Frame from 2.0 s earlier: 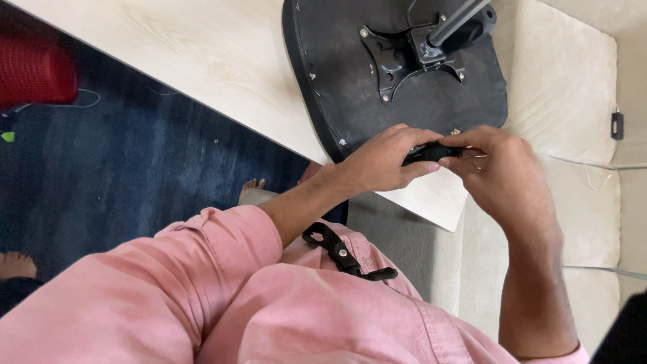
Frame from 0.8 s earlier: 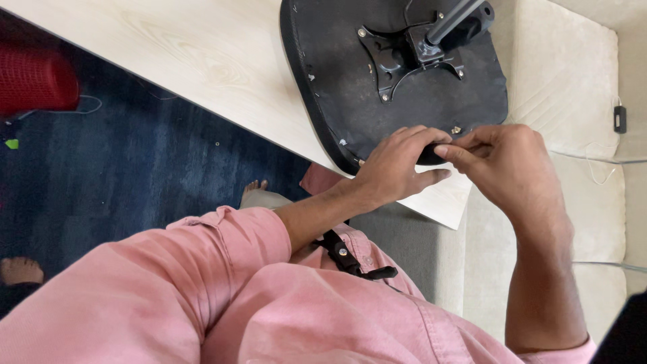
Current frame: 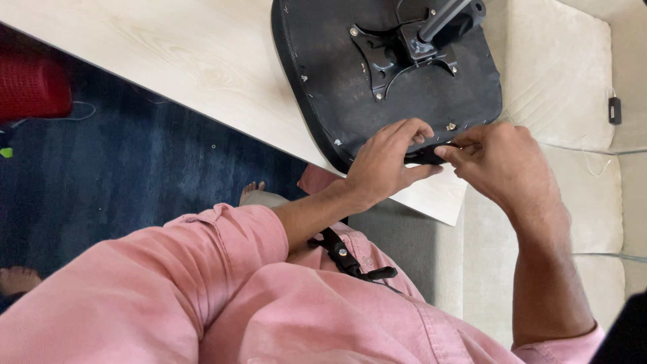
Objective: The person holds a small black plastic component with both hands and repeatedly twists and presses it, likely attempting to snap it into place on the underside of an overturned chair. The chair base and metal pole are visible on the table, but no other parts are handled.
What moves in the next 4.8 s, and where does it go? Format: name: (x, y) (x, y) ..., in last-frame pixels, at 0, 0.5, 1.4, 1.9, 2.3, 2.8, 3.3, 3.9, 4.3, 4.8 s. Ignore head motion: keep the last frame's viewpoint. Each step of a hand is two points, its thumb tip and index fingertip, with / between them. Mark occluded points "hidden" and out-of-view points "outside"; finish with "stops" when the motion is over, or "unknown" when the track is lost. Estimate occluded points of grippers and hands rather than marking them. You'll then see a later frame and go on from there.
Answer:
black-handled screwdriver: (423, 156) (425, 150) (422, 155) (418, 154) (417, 155) (415, 153) (415, 150) (418, 149) (416, 148) (418, 143)
left hand: (437, 170)/(427, 137) (429, 167)/(428, 142) (423, 174)/(422, 150) (382, 170)/(384, 170) (379, 170)/(374, 166) (383, 170)/(371, 166) (395, 168)/(390, 148) (410, 160)/(409, 144) (411, 164)/(411, 143) (411, 160)/(415, 138)
right hand: (442, 155)/(453, 146) (435, 131)/(454, 168) (431, 162)/(429, 139) (446, 161)/(439, 139) (436, 140)/(452, 150) (428, 152)/(445, 148) (427, 128)/(450, 164) (447, 154)/(427, 138) (441, 152)/(424, 135) (429, 152)/(428, 127)

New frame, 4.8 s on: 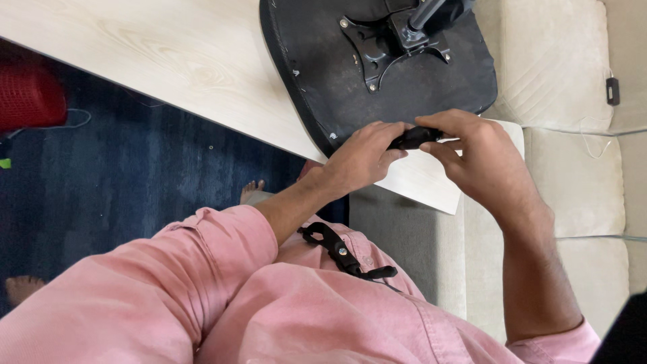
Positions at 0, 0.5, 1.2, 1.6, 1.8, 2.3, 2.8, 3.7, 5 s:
black-handled screwdriver: (412, 138) (416, 143) (413, 152) (416, 145) (419, 142) (419, 142) (420, 146) (417, 138) (420, 142)
left hand: (408, 155)/(411, 132) (407, 158)/(415, 134) (413, 174)/(414, 140) (417, 170)/(417, 131) (414, 159)/(419, 131) (412, 160)/(415, 137) (418, 162)/(424, 133) (415, 153)/(419, 128) (419, 162)/(421, 134)
right hand: (422, 147)/(421, 121) (430, 147)/(428, 127) (426, 144)/(431, 141) (436, 149)/(438, 131) (431, 147)/(444, 129) (432, 150)/(433, 123) (430, 152)/(431, 124) (432, 148)/(432, 120) (423, 148)/(433, 116)

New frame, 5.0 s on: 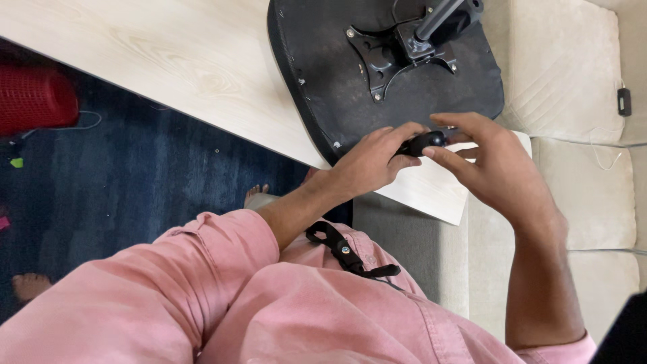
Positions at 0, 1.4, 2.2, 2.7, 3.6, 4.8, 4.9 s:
left hand: (420, 163)/(422, 135) (424, 167)/(421, 144) (425, 164)/(423, 138) (428, 167)/(420, 138) (420, 172)/(408, 141) (422, 176)/(411, 143) (432, 174)/(428, 138)
right hand: (423, 149)/(433, 117) (429, 138)/(445, 138) (428, 158)/(419, 131) (418, 152)/(421, 120) (435, 153)/(447, 140) (438, 162)/(439, 148) (425, 160)/(410, 137)

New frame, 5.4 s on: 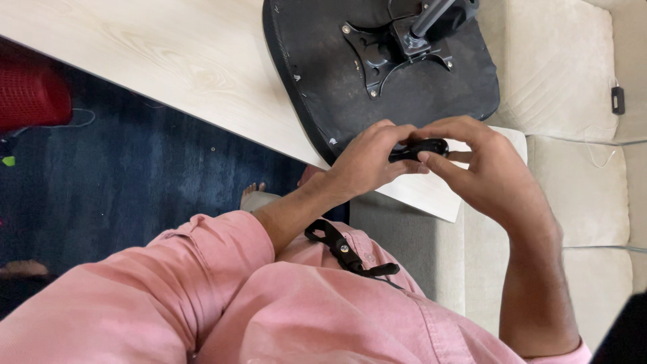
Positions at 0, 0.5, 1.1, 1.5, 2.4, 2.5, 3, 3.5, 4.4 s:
left hand: (431, 172)/(422, 142) (425, 173)/(413, 137) (426, 170)/(428, 127) (424, 165)/(423, 132) (430, 166)/(425, 133) (429, 162)/(429, 114) (429, 161)/(432, 95) (428, 159)/(437, 96) (432, 172)/(434, 97)
right hand: (421, 154)/(415, 129) (433, 158)/(419, 134) (428, 153)/(428, 133) (431, 154)/(428, 131) (423, 141)/(436, 133) (430, 149)/(430, 122) (430, 144)/(431, 121) (432, 145)/(431, 128) (423, 143)/(425, 125)

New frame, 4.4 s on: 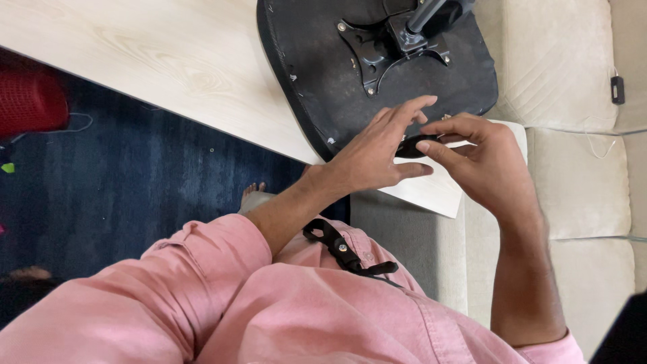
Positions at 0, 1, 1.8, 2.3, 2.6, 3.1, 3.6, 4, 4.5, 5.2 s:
left hand: (430, 173)/(431, 98) (432, 164)/(432, 104) (423, 162)/(415, 133) (426, 156)/(421, 130) (422, 161)/(414, 131) (420, 165)/(409, 139) (422, 167)/(404, 136) (412, 154)/(415, 132) (421, 163)/(412, 132) (425, 165)/(416, 145)
right hand: (419, 145)/(422, 126) (426, 139)/(432, 126) (427, 139)/(439, 130) (429, 142)/(436, 119) (425, 127)/(438, 139) (420, 140)/(435, 136) (423, 147)/(435, 135) (433, 147)/(430, 131) (425, 146)/(429, 130) (420, 145)/(422, 132)

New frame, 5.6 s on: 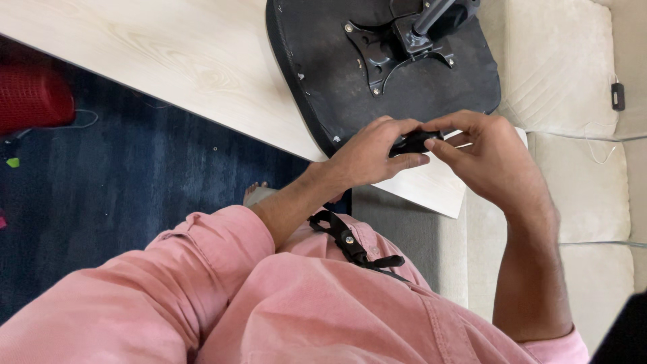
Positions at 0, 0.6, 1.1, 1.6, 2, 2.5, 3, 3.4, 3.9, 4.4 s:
left hand: (425, 163)/(418, 130) (422, 172)/(409, 137) (418, 166)/(406, 138) (420, 161)/(408, 138) (406, 166)/(401, 144) (368, 160)/(367, 158) (407, 163)/(396, 135) (406, 160)/(406, 136) (407, 159)/(409, 138) (399, 157)/(402, 139)
right hand: (432, 144)/(428, 128) (423, 119)/(422, 136) (417, 134)/(435, 141) (419, 132)/(440, 143) (425, 147)/(434, 137) (419, 136)/(441, 146) (418, 130)/(432, 137) (430, 147)/(439, 130) (420, 146)/(425, 127) (420, 149)/(422, 125)

